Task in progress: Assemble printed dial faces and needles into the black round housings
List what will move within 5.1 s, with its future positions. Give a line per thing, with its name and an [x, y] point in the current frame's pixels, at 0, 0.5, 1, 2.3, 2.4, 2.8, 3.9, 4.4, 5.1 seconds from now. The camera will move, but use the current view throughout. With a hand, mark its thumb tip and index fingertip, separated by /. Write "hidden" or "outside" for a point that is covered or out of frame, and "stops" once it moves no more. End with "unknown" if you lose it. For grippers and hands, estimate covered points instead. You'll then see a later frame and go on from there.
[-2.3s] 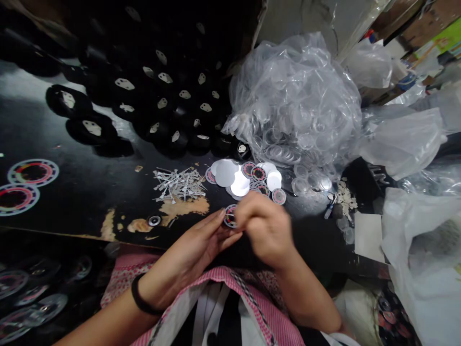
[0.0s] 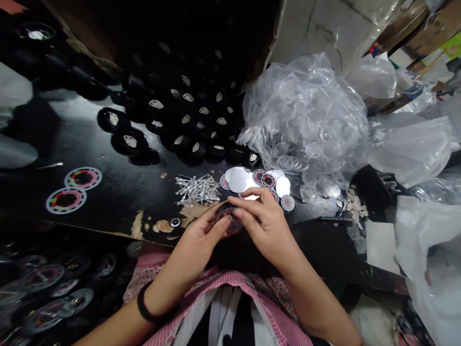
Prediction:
black round housing with dial: [228, 220] [216, 225] hidden hidden hidden hidden hidden hidden hidden
black round housing: [129, 142] [129, 142] [129, 142] [212, 201] [213, 201] [225, 209] [226, 221] [189, 216] [190, 203]
printed dial face: hidden hidden hidden [234, 201] [236, 203] [228, 212] [226, 222] [189, 214] [190, 202]
clear plastic cover: [228, 221] [215, 224] hidden hidden hidden hidden hidden hidden hidden
left hand: [236, 216]/[237, 202] [223, 217]/[227, 204] [104, 208]/[103, 187] [206, 194]/[214, 187] [207, 196]/[217, 189] [224, 206]/[227, 194] [230, 223]/[231, 210] [192, 213]/[188, 209] [192, 203]/[194, 199]
right hand: [236, 209]/[227, 202] [219, 191]/[221, 212] unknown

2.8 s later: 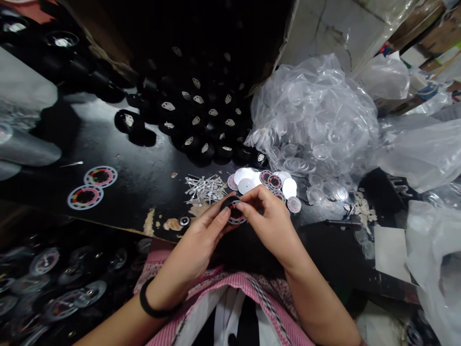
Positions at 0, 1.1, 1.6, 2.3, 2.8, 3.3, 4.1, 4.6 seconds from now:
black round housing: [233, 210] [234, 221] [198, 215] [199, 202] [202, 204] [223, 206] [223, 212] [220, 215]
printed dial face: [236, 212] [234, 222] [198, 213] [199, 201] [202, 203] [223, 206] [225, 213] [224, 218]
white gauge needle: hidden hidden hidden hidden hidden [227, 209] [228, 217] [235, 218]
left hand: [233, 206]/[236, 194] [238, 224]/[239, 210] [202, 213]/[198, 208] [202, 203]/[204, 198] [204, 201]/[205, 196] [226, 209]/[225, 194] [233, 218]/[227, 203] [233, 225]/[227, 207]
right hand: [238, 204]/[241, 204] [239, 216]/[241, 210] [227, 186]/[228, 186] [227, 194]/[227, 196] [227, 204]/[230, 207] [230, 210]/[231, 216] [234, 217]/[236, 226] [234, 220]/[236, 233]

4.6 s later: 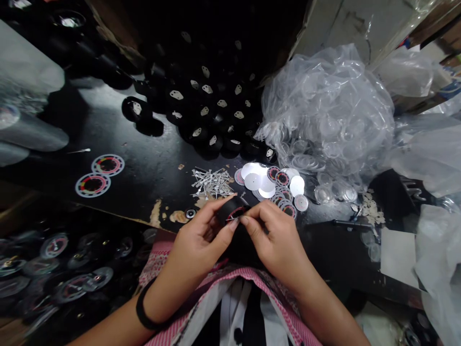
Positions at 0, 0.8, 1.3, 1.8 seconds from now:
black round housing: [230, 210] [250, 216] [256, 217] [255, 215]
printed dial face: [234, 213] [250, 215] [256, 216] [255, 215]
left hand: [243, 221]/[237, 202] [240, 209]/[250, 211] [253, 213]/[257, 215] [254, 215]/[256, 214]
right hand: [244, 216]/[246, 229] [373, 214]/[368, 209] [268, 217]/[263, 230] [266, 219]/[263, 232]

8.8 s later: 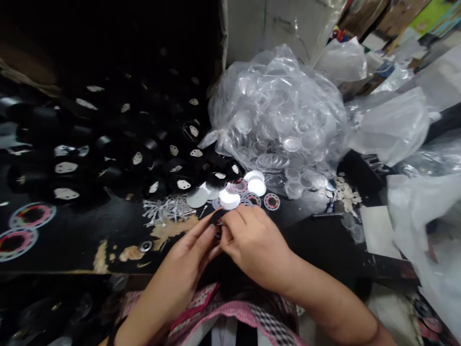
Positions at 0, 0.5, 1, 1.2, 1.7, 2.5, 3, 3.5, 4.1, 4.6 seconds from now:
black round housing: [220, 227] [207, 233] [217, 234] [217, 237] [203, 250] hidden hidden hidden hidden hidden
black round housing: [153, 187] [153, 187] [153, 187] [153, 187] [153, 187] [149, 189] [122, 247] [137, 240] [178, 236] [187, 237]
printed dial face: [204, 228] [207, 232] [217, 233] [217, 237] hidden hidden hidden hidden hidden hidden
printed dial face: hidden hidden hidden hidden hidden hidden hidden [184, 222] [177, 238] [182, 242]
white gauge needle: [203, 227] [206, 231] [217, 232] hidden hidden hidden hidden hidden hidden hidden
clear plastic cover: hidden hidden [275, 186] [217, 235] [203, 250] hidden hidden hidden hidden hidden
left hand: [213, 225]/[218, 216] [201, 235]/[206, 223] [208, 226]/[221, 223] [210, 227]/[224, 220] [216, 249]/[217, 229] [153, 197]/[137, 176] [97, 247]/[104, 238] [96, 231]/[141, 220] [150, 239]/[170, 225] [169, 245]/[178, 223]
right hand: [225, 226]/[223, 230] [278, 185]/[276, 185] [280, 187]/[276, 177] [227, 232]/[213, 217] [205, 219]/[209, 239] [149, 274]/[154, 282] [191, 200]/[193, 195] [187, 221]/[182, 205] [184, 227]/[176, 223] [185, 230]/[192, 229]

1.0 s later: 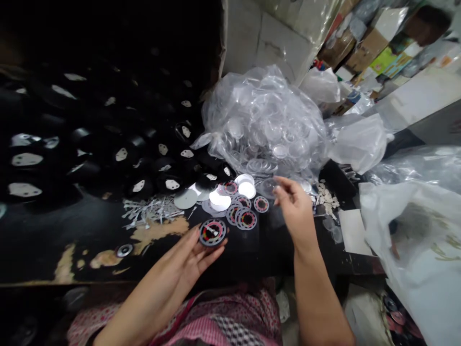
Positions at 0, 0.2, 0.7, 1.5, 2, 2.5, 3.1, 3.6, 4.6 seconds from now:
black round housing: [212, 233] [213, 234] [199, 247] hidden hidden hidden hidden hidden hidden
black round housing: [138, 186] [138, 186] [138, 186] [140, 186] [107, 246] [124, 239] [171, 234] [180, 236] [145, 240]
printed dial face: hidden hidden hidden hidden hidden [180, 219] [175, 233] [177, 239] [134, 241]
clear plastic cover: [269, 187] [214, 232] [199, 247] hidden hidden hidden hidden hidden hidden
left hand: [205, 223]/[216, 222] [207, 224]/[220, 219] [212, 246]/[212, 227] [146, 194]/[129, 172] [85, 242]/[90, 234] [83, 226]/[133, 217] [146, 234]/[166, 222] [164, 242]/[173, 221] [129, 239]/[139, 227]
right hand: [274, 188]/[270, 180] [224, 229]/[211, 215] [204, 214]/[205, 236] [141, 272]/[145, 281] [186, 199]/[187, 195] [184, 218]/[179, 202] [182, 223]/[175, 218] [182, 226]/[188, 226] [181, 218]/[183, 218]

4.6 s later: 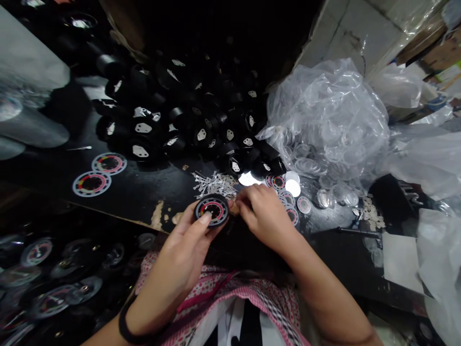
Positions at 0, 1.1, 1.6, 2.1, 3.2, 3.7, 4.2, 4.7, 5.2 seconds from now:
black round housing: [212, 211] [238, 208] [243, 216] [263, 218] [264, 216] [268, 223] [276, 220] stops
printed dial face: [212, 211] [237, 211] [245, 215] [252, 219] [261, 215] [259, 222] [266, 220] [262, 223] [265, 219]
white gauge needle: hidden [237, 215] [245, 217] [250, 219] [256, 221] [259, 222] [260, 223] [262, 224] [265, 218]
left hand: [210, 208]/[214, 200] [240, 214]/[235, 203] [239, 226]/[232, 213] [241, 211]/[250, 210] [265, 220]/[265, 219] [252, 215]/[263, 218] [266, 218]/[262, 206] [258, 219]/[255, 209] [263, 215]/[267, 216]
right hand: [238, 200]/[238, 200] [245, 213]/[244, 220] [238, 222]/[243, 236] [399, 230]/[391, 222] [258, 232]/[255, 244] [381, 229]/[374, 226] [272, 223]/[269, 223] [278, 216]/[276, 219] [337, 198]/[331, 188]

